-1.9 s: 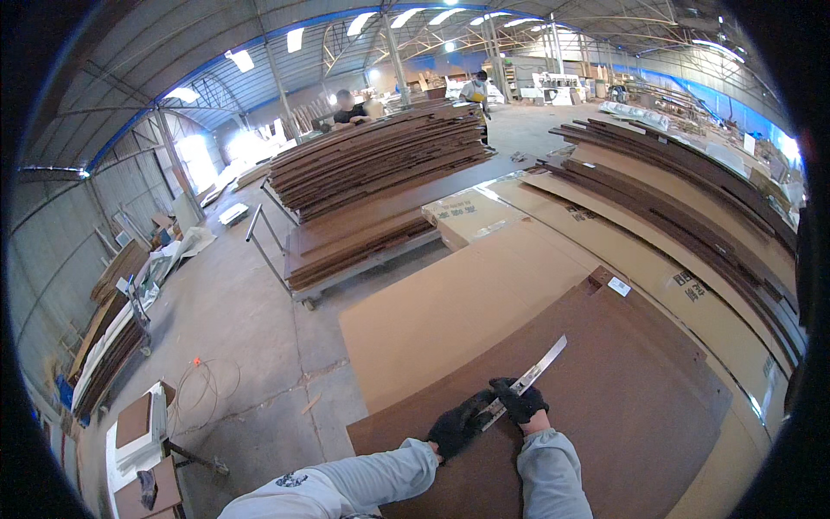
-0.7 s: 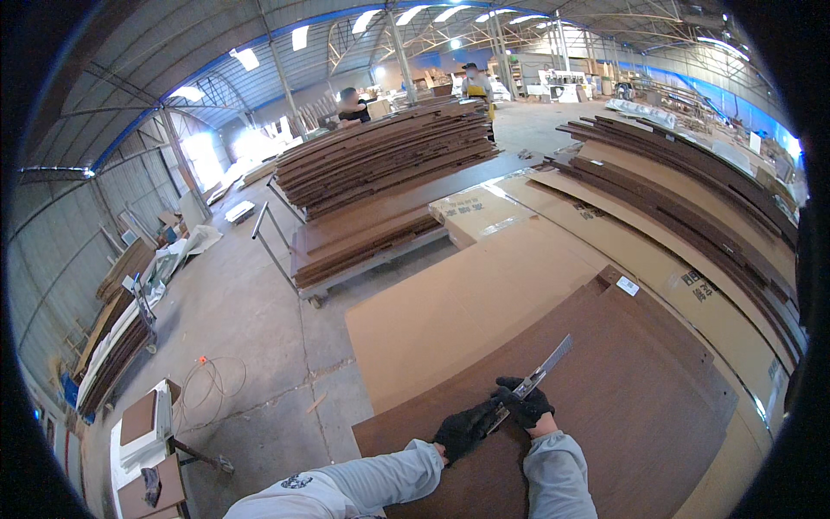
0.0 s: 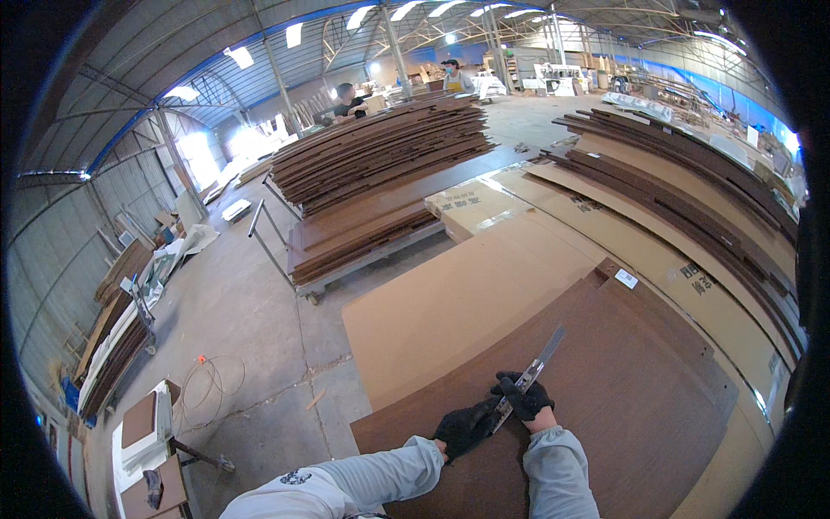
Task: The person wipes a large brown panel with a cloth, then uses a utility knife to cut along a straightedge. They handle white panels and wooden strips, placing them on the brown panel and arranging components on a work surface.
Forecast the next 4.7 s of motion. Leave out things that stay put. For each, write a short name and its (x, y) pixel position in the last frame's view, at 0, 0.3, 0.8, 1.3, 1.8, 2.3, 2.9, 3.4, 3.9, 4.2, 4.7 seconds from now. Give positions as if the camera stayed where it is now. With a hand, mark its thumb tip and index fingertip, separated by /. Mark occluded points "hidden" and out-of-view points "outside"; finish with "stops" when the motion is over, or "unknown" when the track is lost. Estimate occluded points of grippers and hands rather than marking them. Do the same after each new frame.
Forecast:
right hand: (505, 384)/(499, 377) (504, 383)/(499, 377) (523, 369)/(500, 376) (523, 371)/(503, 375) (507, 384)/(500, 378) (516, 377)/(501, 377) (507, 383)/(501, 377) stops

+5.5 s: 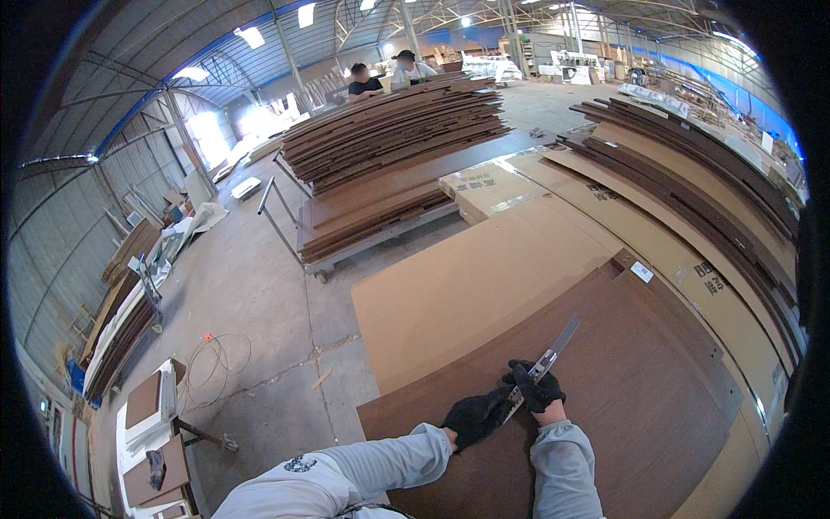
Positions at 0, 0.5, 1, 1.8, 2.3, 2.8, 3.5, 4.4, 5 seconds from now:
left hand: (505, 408)/(508, 390) (502, 410)/(506, 393) (512, 408)/(515, 388) (369, 198)/(351, 191) (336, 131)/(313, 131) (482, 292)/(466, 277) (514, 399)/(513, 383) (509, 127)/(481, 91) (269, 209)/(252, 207)
right hand: (520, 371)/(514, 365) (518, 373)/(511, 367) (537, 362)/(516, 365) (551, 354)/(530, 359) (550, 355)/(527, 358) (552, 356)/(528, 359) (550, 357)/(525, 359) (550, 360)/(527, 363) (551, 364)/(530, 364)

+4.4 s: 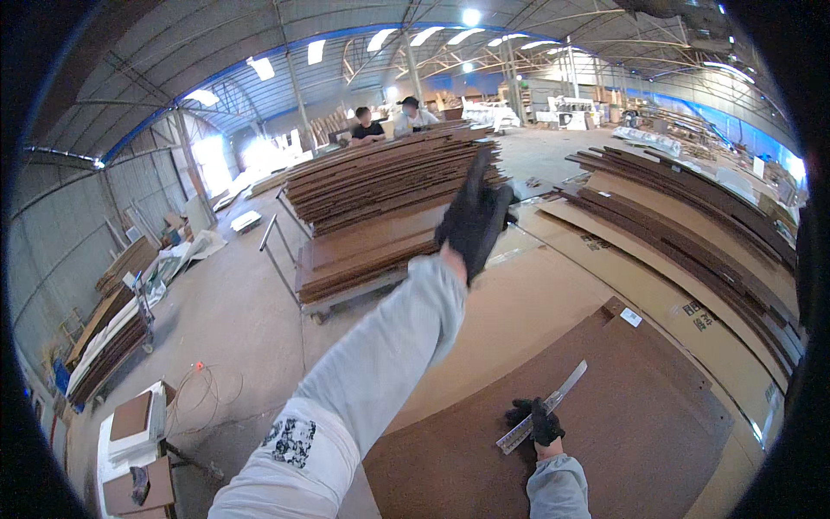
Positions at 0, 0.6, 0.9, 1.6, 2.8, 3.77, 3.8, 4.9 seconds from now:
metal utility knife: (545, 407) (545, 407) (545, 408) (544, 407) (541, 402) (380, 316) (408, 336) (534, 382)
left hand: (510, 192)/(486, 156) (275, 250)/(258, 246) (401, 331)/(410, 323) (506, 448)/(508, 435) (502, 439)/(503, 427) (367, 330)/(371, 330) (398, 352)/(401, 351) (510, 420)/(508, 410)
right hand: (542, 402)/(519, 405) (543, 405)/(522, 405) (543, 398)/(518, 402) (531, 400)/(515, 399) (533, 397)/(512, 399) (555, 417)/(544, 408) (554, 417)/(544, 408) (543, 418)/(540, 406)

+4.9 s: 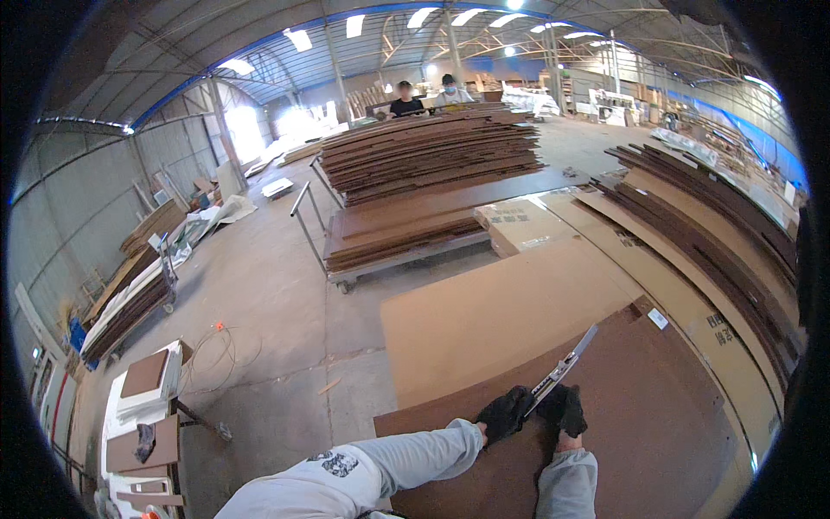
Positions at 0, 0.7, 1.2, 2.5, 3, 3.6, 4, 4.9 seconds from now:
metal utility knife: (559, 372) (574, 385) (566, 382) (571, 382) (563, 385) (568, 384) stops
left hand: (530, 408)/(529, 398) (533, 409)/(538, 393) (571, 194)/(561, 157) (554, 360)/(555, 338) (529, 415)/(531, 406) (533, 414)/(535, 400) stops
right hand: (563, 410)/(561, 398) (549, 409)/(544, 402) (546, 394)/(539, 384) (558, 390)/(549, 383) (548, 396)/(536, 386) (542, 398)/(537, 390) (542, 401)/(537, 394) (538, 404)/(536, 395)

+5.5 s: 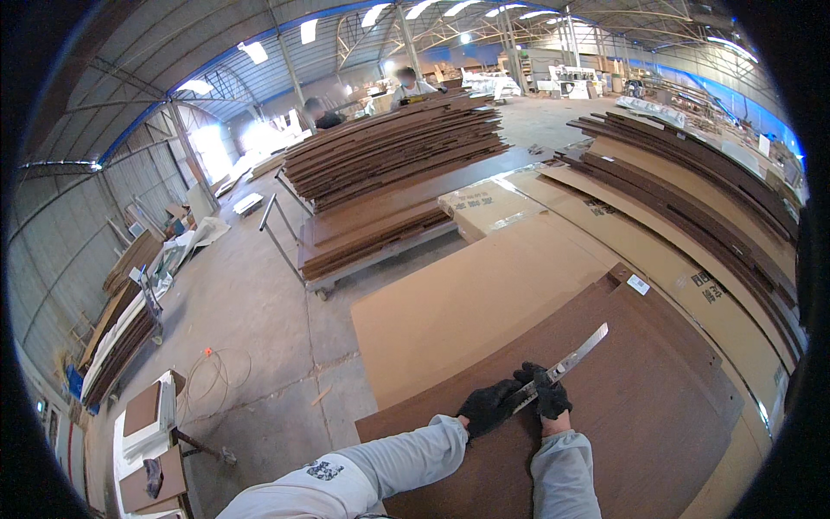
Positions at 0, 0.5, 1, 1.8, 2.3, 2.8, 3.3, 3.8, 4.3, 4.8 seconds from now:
metal utility knife: (558, 371) (555, 371) (553, 369) (516, 290) (514, 152) (529, 324) (558, 368) stops
left hand: (519, 399)/(519, 387) (516, 398)/(518, 382) (514, 398)/(513, 385) (497, 317)/(500, 334) (505, 152)/(520, 173) (514, 360)/(511, 364) (523, 403)/(526, 390) (527, 407)/(530, 389) (528, 409)/(532, 387) (528, 405)/(529, 394)
right hand: (537, 372)/(527, 365) (529, 378)/(523, 368) (520, 405)/(519, 390) (509, 383)/(506, 372) (516, 375)/(505, 370) (535, 364)/(523, 356) (538, 372)/(529, 367) (543, 371)/(535, 366) (541, 369)/(533, 365) (534, 376)/(530, 368)

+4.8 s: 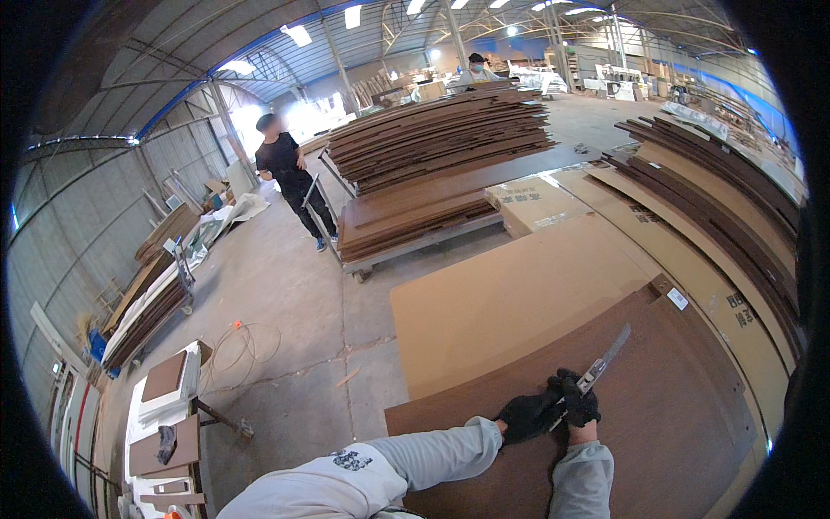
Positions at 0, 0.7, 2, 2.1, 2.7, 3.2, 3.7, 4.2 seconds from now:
left hand: (557, 410)/(558, 399) (559, 415)/(564, 402) (559, 416)/(564, 400) (562, 415)/(568, 399) (564, 415)/(568, 395) (563, 412)/(567, 402) (558, 406)/(558, 398) (541, 411)/(538, 399)
right hand: (568, 382)/(564, 372) (569, 382)/(561, 375) (588, 392)/(578, 382) (589, 385)/(578, 375) (580, 378)/(571, 370) (588, 375)/(573, 368) (577, 379)/(572, 368) (576, 377)/(574, 360)

